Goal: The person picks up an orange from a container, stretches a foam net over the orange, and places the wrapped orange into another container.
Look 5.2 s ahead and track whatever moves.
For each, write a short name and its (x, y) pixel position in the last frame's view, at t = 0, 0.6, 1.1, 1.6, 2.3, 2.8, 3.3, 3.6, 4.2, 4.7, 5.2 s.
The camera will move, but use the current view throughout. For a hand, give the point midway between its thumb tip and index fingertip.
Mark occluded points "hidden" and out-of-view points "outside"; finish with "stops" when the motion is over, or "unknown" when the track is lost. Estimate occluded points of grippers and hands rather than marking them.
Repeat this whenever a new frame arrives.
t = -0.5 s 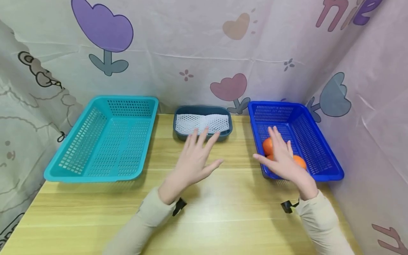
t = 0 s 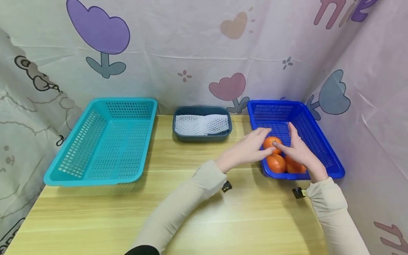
orange: (272, 145) (278, 145) (283, 144) (290, 136) (295, 126) (265, 129) (230, 136) (219, 146) (205, 163) (202, 166) (200, 167)
left hand: (271, 140) (278, 145) (278, 148) (288, 135) (297, 122) (266, 126) (230, 134) (217, 144) (201, 163) (199, 167) (198, 167)
right hand: (281, 133) (278, 141) (277, 145) (287, 136) (295, 126) (264, 129) (228, 137) (216, 147) (202, 164) (201, 167) (200, 168)

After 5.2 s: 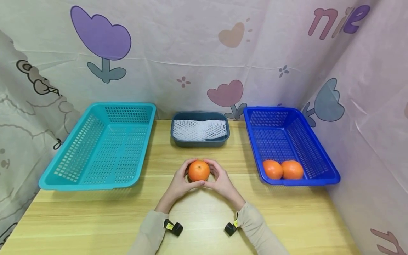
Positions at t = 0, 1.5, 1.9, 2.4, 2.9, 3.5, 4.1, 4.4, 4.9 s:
white foam net sleeve: (189, 130) (189, 130) (188, 129) (189, 122) (190, 111) (204, 120) (203, 149) (203, 154) (197, 158)
left hand: (196, 171) (196, 171) (196, 171) (196, 171) (196, 172) (196, 172) (197, 174) (198, 174) (180, 156)
right hand: (198, 172) (186, 133) (190, 133) (192, 122) (198, 116) (208, 138) (205, 168) (206, 172) (202, 176)

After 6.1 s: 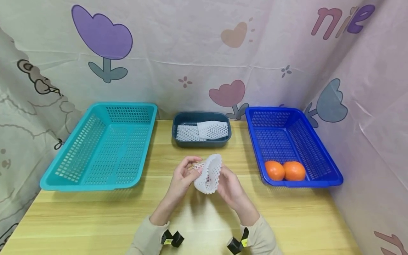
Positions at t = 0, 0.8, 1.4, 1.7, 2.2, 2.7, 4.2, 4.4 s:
white foam net sleeve: (208, 174) (203, 182) (212, 174) (209, 173) (202, 175) stops
left hand: (198, 167) (197, 169) (195, 171) (185, 161) (184, 161) (180, 161) (184, 167) (184, 167)

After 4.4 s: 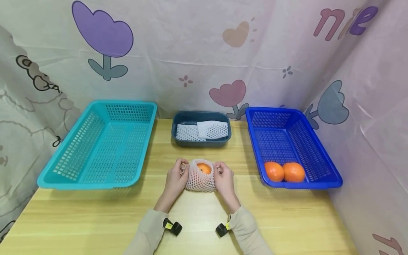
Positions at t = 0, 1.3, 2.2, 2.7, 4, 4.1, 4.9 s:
orange: (202, 174) (201, 174) (194, 174) (197, 171) (203, 165) stops
white foam net sleeve: (201, 176) (202, 176) (197, 172) (199, 168) (203, 165) stops
left hand: (184, 166) (197, 179) (193, 171) (191, 169) (193, 170) (193, 169) (189, 167)
right hand: (209, 168) (210, 170) (206, 164) (200, 167) (201, 168) (199, 169) (205, 164)

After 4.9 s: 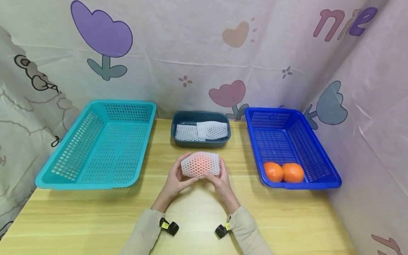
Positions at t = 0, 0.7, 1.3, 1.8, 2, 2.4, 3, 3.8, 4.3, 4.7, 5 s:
orange: (200, 165) (200, 167) (199, 170) (199, 169) (199, 169) (202, 163) (206, 147) stops
white foam net sleeve: (201, 165) (200, 167) (199, 170) (199, 169) (199, 169) (202, 164) (206, 148) stops
left hand: (188, 167) (190, 170) (190, 169) (190, 170) (190, 167) (192, 166) (198, 148) (196, 149) (196, 145) (197, 150) (198, 154)
right hand: (204, 164) (203, 166) (201, 171) (201, 167) (201, 167) (204, 163) (208, 150) (209, 144) (208, 152) (212, 146) (211, 146)

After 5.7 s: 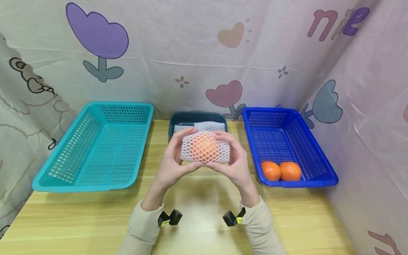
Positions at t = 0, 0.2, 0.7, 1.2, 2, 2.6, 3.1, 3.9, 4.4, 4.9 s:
right hand: (208, 151) (206, 154) (210, 147) (209, 150) (209, 149) (211, 150) (208, 156) (212, 155) (215, 159) (215, 155)

